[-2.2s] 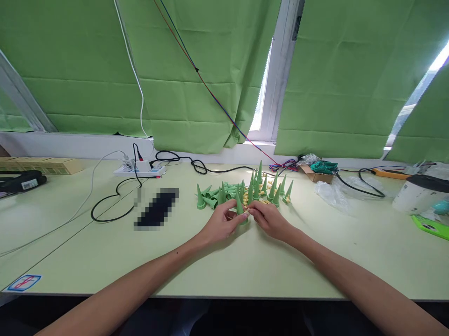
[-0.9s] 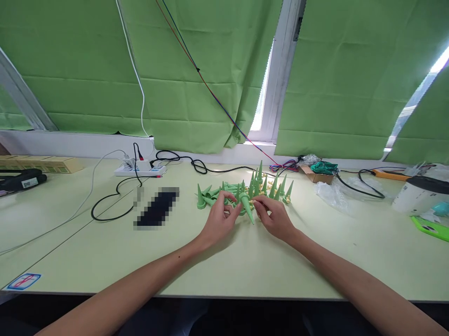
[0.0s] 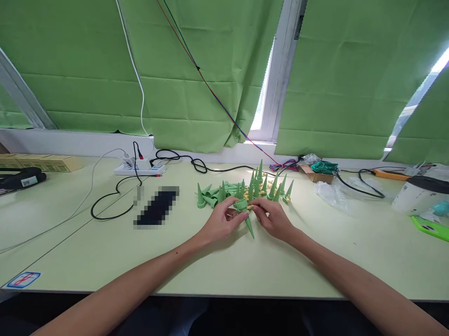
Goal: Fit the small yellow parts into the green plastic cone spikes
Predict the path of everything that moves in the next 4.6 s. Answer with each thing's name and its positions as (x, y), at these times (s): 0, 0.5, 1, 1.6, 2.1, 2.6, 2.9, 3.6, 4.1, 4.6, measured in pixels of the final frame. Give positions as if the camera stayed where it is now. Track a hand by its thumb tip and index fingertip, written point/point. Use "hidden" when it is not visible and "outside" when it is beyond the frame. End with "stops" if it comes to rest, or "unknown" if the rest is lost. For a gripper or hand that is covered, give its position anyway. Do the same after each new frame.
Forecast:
green plastic cone spike: (246, 216) (244, 209) (243, 208) (241, 208) (240, 208) (240, 210) (241, 208) (241, 206) (245, 212) (245, 217)
left hand: (249, 213)/(243, 208) (247, 214)/(249, 206) (241, 213)/(244, 202) (241, 199)/(234, 213) (248, 206)/(243, 215) (250, 213)/(242, 217) (251, 216)/(241, 218) (247, 211)/(243, 203) (241, 198)/(241, 214) (248, 208)/(241, 216)
right hand: (253, 206)/(250, 211) (254, 205)/(257, 216) (252, 206)/(255, 217) (251, 207)/(245, 209) (249, 209)/(245, 213) (250, 210)/(253, 219) (250, 210)/(258, 219) (251, 203)/(259, 218) (253, 202)/(252, 211) (252, 204)/(258, 216)

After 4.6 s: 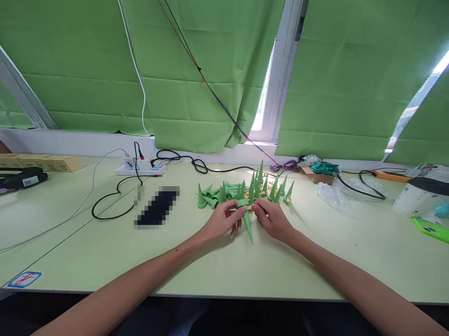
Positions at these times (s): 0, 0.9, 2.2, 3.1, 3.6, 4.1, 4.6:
green plastic cone spike: (246, 217) (248, 204) (243, 209) (243, 202) (246, 206) (247, 209) (249, 215)
left hand: (249, 208)/(241, 217) (249, 210)/(241, 212) (248, 213)/(236, 218) (245, 207)/(240, 201) (243, 199)/(243, 217) (244, 201)/(244, 219) (250, 212)/(242, 210)
right hand: (253, 204)/(258, 217) (257, 203)/(254, 210) (252, 207)/(258, 218) (253, 205)/(255, 214) (254, 202)/(250, 208) (254, 204)/(252, 211) (255, 204)/(256, 213)

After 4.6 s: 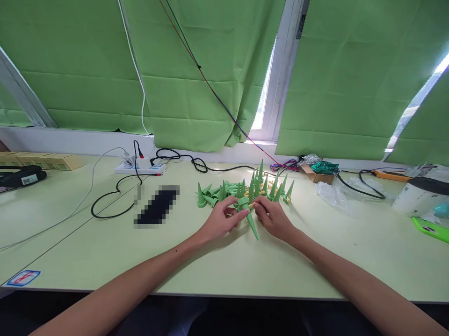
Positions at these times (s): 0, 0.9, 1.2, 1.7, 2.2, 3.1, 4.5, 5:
green plastic cone spike: (248, 215) (245, 208) (248, 205) (245, 207) (244, 207) (243, 204) (249, 217) (249, 216)
left hand: (249, 211)/(241, 209) (250, 215)/(247, 206) (247, 206)/(243, 212) (247, 206)/(244, 217) (250, 212)/(240, 220) (248, 209)/(243, 212) (248, 210)/(242, 221) (248, 213)/(246, 207)

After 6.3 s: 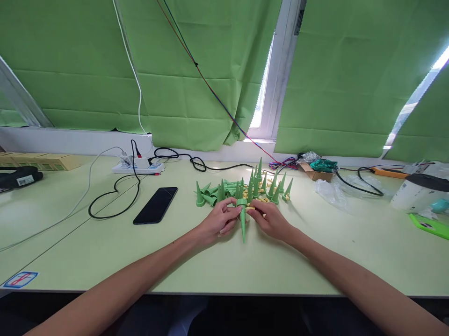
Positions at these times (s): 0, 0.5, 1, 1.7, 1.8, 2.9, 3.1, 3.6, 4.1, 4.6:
left hand: (245, 206)/(241, 208) (246, 208)/(241, 207) (246, 209)/(241, 206) (247, 210)/(241, 207) (246, 210)/(241, 207) (249, 208)/(248, 205) (248, 207)/(249, 205) (249, 209)/(254, 208) stops
right hand: (248, 210)/(259, 218) (247, 210)/(261, 218) (245, 210)/(258, 218) (245, 211)/(256, 218) (244, 211)/(256, 218) (247, 210)/(256, 217) (247, 213)/(251, 213) (247, 213)/(249, 218) stops

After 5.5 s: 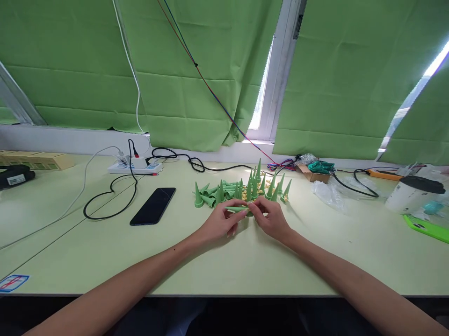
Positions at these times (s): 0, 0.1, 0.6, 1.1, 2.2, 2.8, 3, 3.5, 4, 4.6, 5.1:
small yellow plastic part: hidden hidden hidden hidden hidden hidden hidden (258, 199) (251, 198) (244, 206) (252, 198)
left hand: (248, 211)/(249, 209) (247, 210)/(247, 213) (243, 214)/(235, 220) (242, 214)/(235, 215) (246, 230)/(244, 236) (246, 230)/(244, 235) (247, 229)/(244, 236) (244, 221)/(237, 231) (238, 204)/(234, 214) (241, 207)/(240, 214) (243, 207)/(237, 202)
right hand: (250, 204)/(255, 214) (250, 203)/(256, 216) (257, 196)/(264, 207) (262, 199)/(262, 202) (259, 206)/(258, 205) (258, 205)/(258, 204) (260, 203)/(259, 203) (257, 199)/(256, 200) (252, 199)/(256, 202) (246, 210)/(245, 210) (253, 198)/(253, 202)

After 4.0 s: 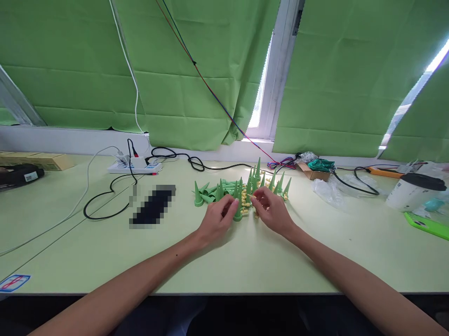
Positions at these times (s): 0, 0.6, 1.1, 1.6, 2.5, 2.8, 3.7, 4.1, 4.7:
small yellow plastic part: (250, 197) (244, 205) (251, 197) (249, 199) (250, 200) (250, 200) (250, 202) (246, 203) (246, 203)
left hand: (238, 203)/(234, 213) (240, 206)/(239, 213) (242, 206)/(237, 201) (246, 212)/(239, 216) (241, 211)/(247, 210) stops
right hand: (252, 198)/(255, 201) (245, 209)/(244, 209) (253, 197)/(252, 201) (251, 200)/(251, 204) (252, 200)/(253, 203) (252, 201)/(252, 204) (253, 202)/(252, 206) (249, 204)/(248, 204) (250, 203)/(247, 207)

